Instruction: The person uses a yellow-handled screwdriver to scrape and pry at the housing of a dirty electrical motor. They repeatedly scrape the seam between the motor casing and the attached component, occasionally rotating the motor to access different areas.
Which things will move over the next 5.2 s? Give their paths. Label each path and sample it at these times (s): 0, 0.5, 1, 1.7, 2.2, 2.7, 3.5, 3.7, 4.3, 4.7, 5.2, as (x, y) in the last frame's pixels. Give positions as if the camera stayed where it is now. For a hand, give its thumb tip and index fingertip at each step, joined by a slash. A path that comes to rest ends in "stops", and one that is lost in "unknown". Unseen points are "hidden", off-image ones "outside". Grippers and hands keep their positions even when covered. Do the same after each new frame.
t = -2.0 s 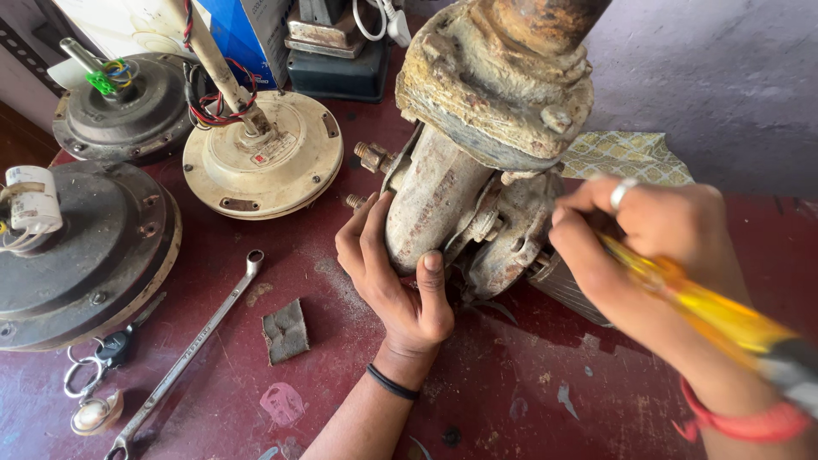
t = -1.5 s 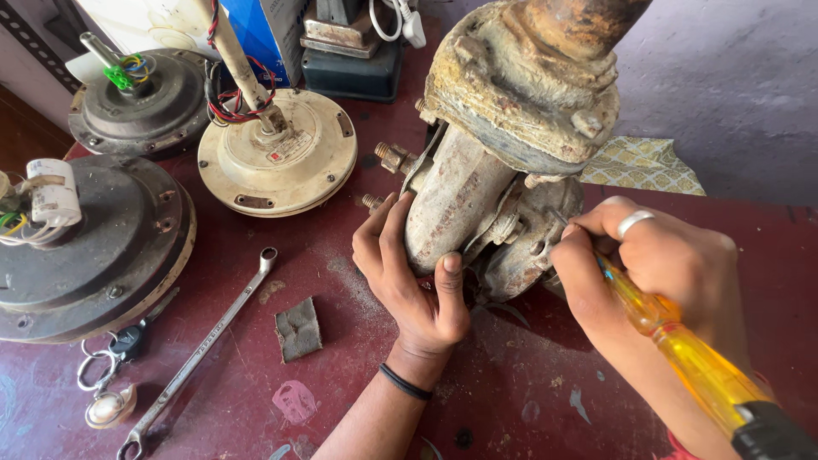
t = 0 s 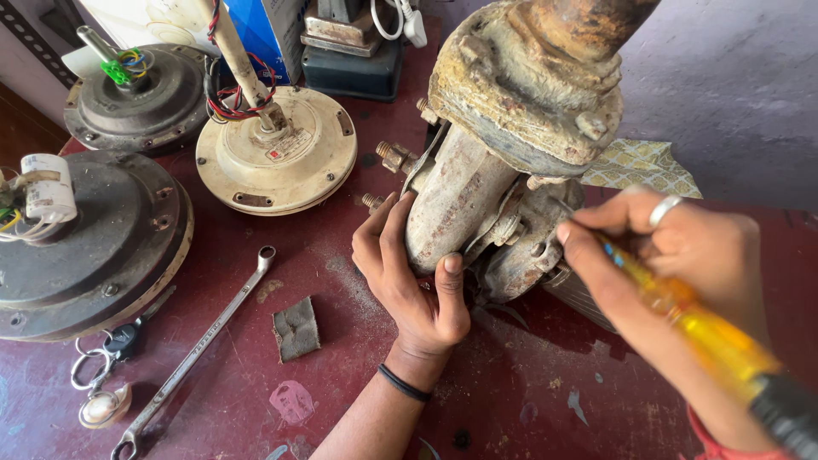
yellow-handled screwdriver: (690, 326) (645, 334) (659, 312) (624, 332) (671, 329) (673, 342) outside outside (530, 373) (482, 335) (492, 341)
right hand: (576, 238)/(581, 233) (565, 225)/(582, 223) (572, 204)/(576, 215) (553, 209)/(572, 221) (562, 217)/(576, 234) (562, 206)/(572, 235) (654, 217)/(658, 222) (815, 120)/(817, 119) (493, 420)/(533, 338) (429, 459)/(482, 328) outside/(500, 334)

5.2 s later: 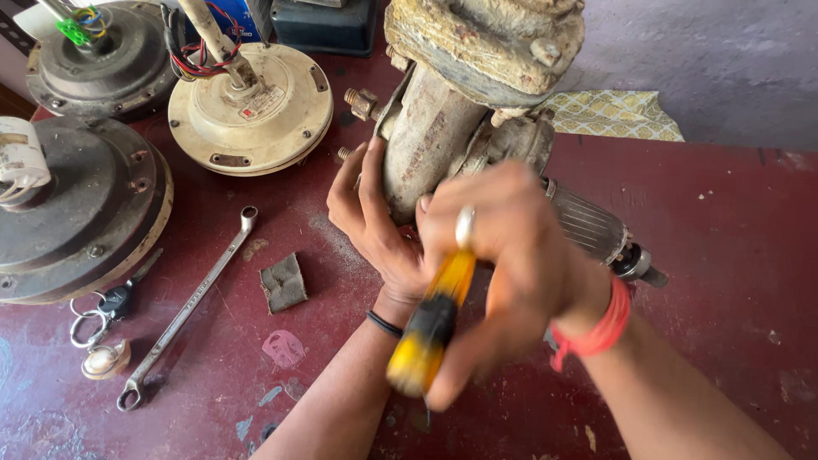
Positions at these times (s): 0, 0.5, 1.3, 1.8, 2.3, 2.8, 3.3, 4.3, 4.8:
yellow-handled screwdriver: (456, 268) (469, 256) (438, 266) (470, 252) (507, 287) (512, 253) (518, 271) (533, 241) (527, 248)
right hand: (424, 400)/(465, 264) (453, 383)/(473, 264) (417, 375)/(473, 275) (450, 357)/(474, 298) (486, 387)/(531, 316) (473, 353)/(513, 304) (516, 350)/(542, 302) (529, 341)/(553, 292) (513, 350)/(544, 296)

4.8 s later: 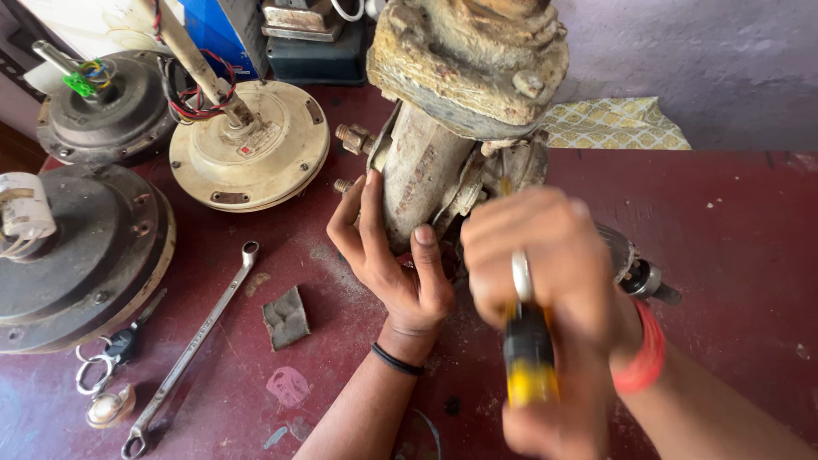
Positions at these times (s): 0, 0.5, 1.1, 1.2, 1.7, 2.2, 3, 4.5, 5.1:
yellow-handled screwdriver: (520, 281) (505, 270) (514, 295) (519, 305) (498, 277) (736, 118) (712, 109) (688, 67) (683, 109)
dirty pump motor assembly with rusty pipe: (458, 125) (458, 126) (458, 126) (462, 130) (459, 124) (466, 132) (467, 144) (464, 130) (464, 126)
right hand: (511, 393)/(542, 331) (457, 383)/(502, 335) (481, 359)/(525, 314) (493, 376)/(532, 332) (440, 405)/(522, 304) outside/(800, 151) (764, 38)/(708, 93) (684, 28)/(618, 97) (547, 148)/(550, 142)

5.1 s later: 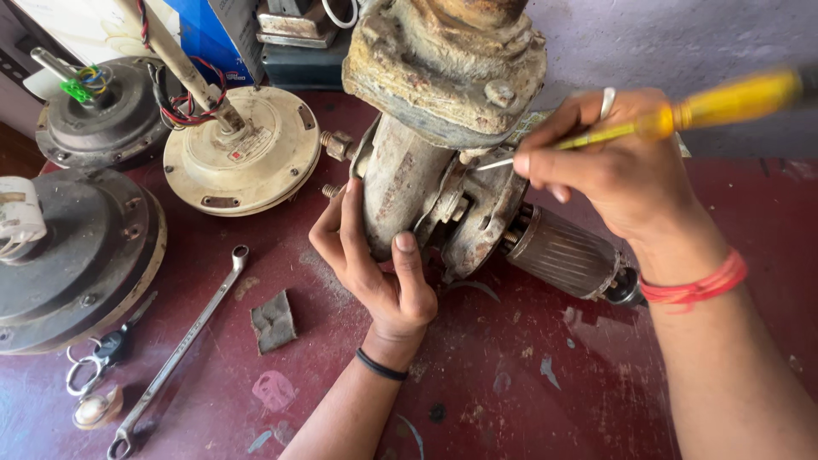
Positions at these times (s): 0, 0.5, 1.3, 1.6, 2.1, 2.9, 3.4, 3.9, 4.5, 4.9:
yellow-handled screwdriver: (658, 123) (651, 281) (642, 299) (633, 284) (570, 244) (632, 182) (647, 144) (635, 156) (602, 230) (579, 214)
dirty pump motor assembly with rusty pipe: (440, 135) (440, 158) (440, 134) (443, 136) stops
left hand: (404, 232)/(350, 181) (398, 251)/(343, 198) (394, 247)/(341, 189) (399, 243)/(349, 191) (401, 245)/(355, 194) stops
right hand: (524, 158)/(527, 153) (509, 210)/(520, 212) (514, 219)/(523, 218) (519, 203)/(525, 202) (511, 182)/(533, 191) (525, 163)/(535, 164) (522, 153)/(532, 161) (517, 147)/(532, 155) (510, 173)/(522, 175) (513, 180)/(528, 186)

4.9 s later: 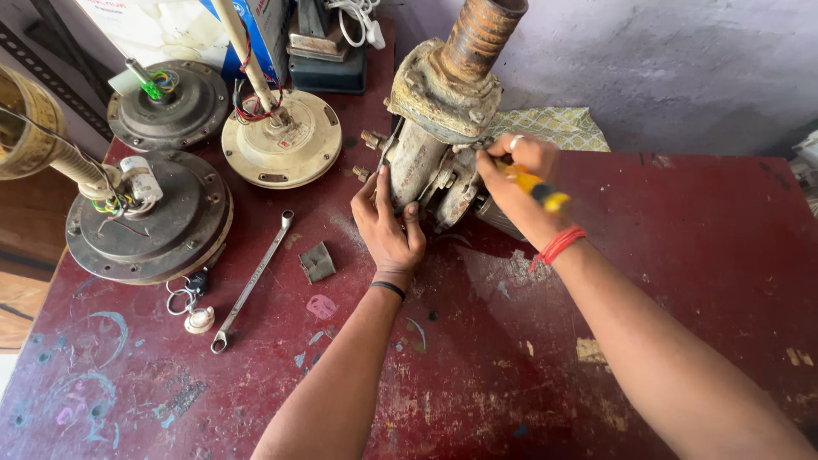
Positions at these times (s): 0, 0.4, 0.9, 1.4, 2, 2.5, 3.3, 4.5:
yellow-handled screwdriver: (519, 176) (522, 193) (530, 194) (550, 207) (569, 192) (554, 196) (515, 225) (498, 222)
right hand: (481, 157)/(490, 160) (479, 157)/(485, 159) (482, 167)/(487, 169) (482, 171)/(484, 172) (486, 177)/(489, 170) (492, 171)/(497, 165) (468, 170)/(472, 171) (466, 157)/(475, 163)

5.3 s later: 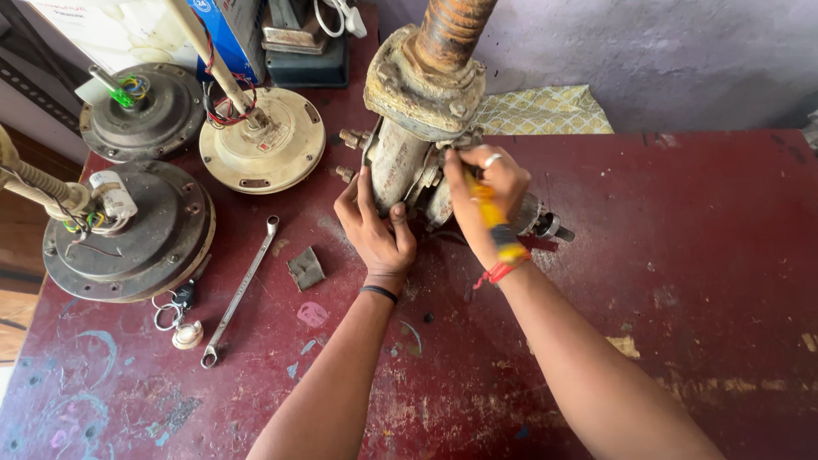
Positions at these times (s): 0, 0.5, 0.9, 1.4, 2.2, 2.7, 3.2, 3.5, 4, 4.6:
yellow-handled screwdriver: (486, 203) (487, 228) (486, 201) (494, 213) (615, 376) (542, 244) (484, 219) (503, 199) (510, 182) (502, 188)
dirty pump motor assembly with rusty pipe: (419, 130) (420, 131) (419, 131) (419, 130) (424, 210) (424, 164) (413, 123) stops
left hand: (398, 202)/(360, 170) (397, 198)/(359, 165) (398, 204)/(360, 171) (397, 201)/(359, 168) (396, 271)/(352, 236) (396, 231)/(360, 197) (389, 194)/(352, 161) stops
right hand: (452, 161)/(458, 170) (450, 160)/(457, 169) (451, 162)/(459, 172) (451, 151)/(459, 160) (554, 300)/(572, 303) (482, 198)/(482, 200) (453, 156)/(461, 165) (464, 151)/(470, 159) (462, 141)/(468, 147) (457, 145)/(460, 150)

